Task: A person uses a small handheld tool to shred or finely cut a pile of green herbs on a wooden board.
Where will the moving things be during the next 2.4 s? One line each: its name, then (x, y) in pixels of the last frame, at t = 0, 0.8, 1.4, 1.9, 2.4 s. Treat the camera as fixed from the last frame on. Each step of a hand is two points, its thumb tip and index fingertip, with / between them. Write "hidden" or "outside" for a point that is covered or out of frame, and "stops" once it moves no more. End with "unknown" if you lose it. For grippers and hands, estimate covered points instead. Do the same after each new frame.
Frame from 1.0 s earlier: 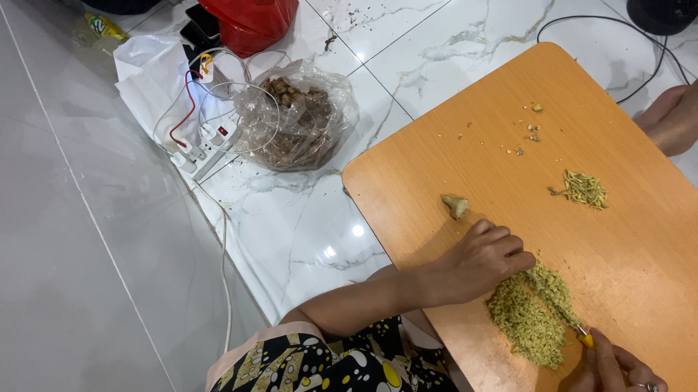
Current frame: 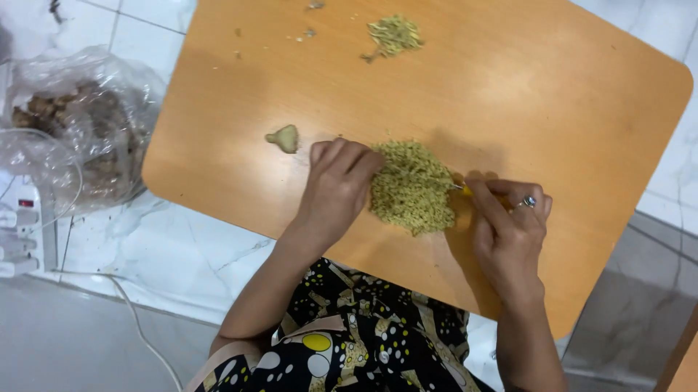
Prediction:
right hand: (487, 196)/(466, 181) (497, 188)/(480, 178) (493, 191)/(471, 180) (490, 198)/(471, 187) (489, 199)/(470, 188)

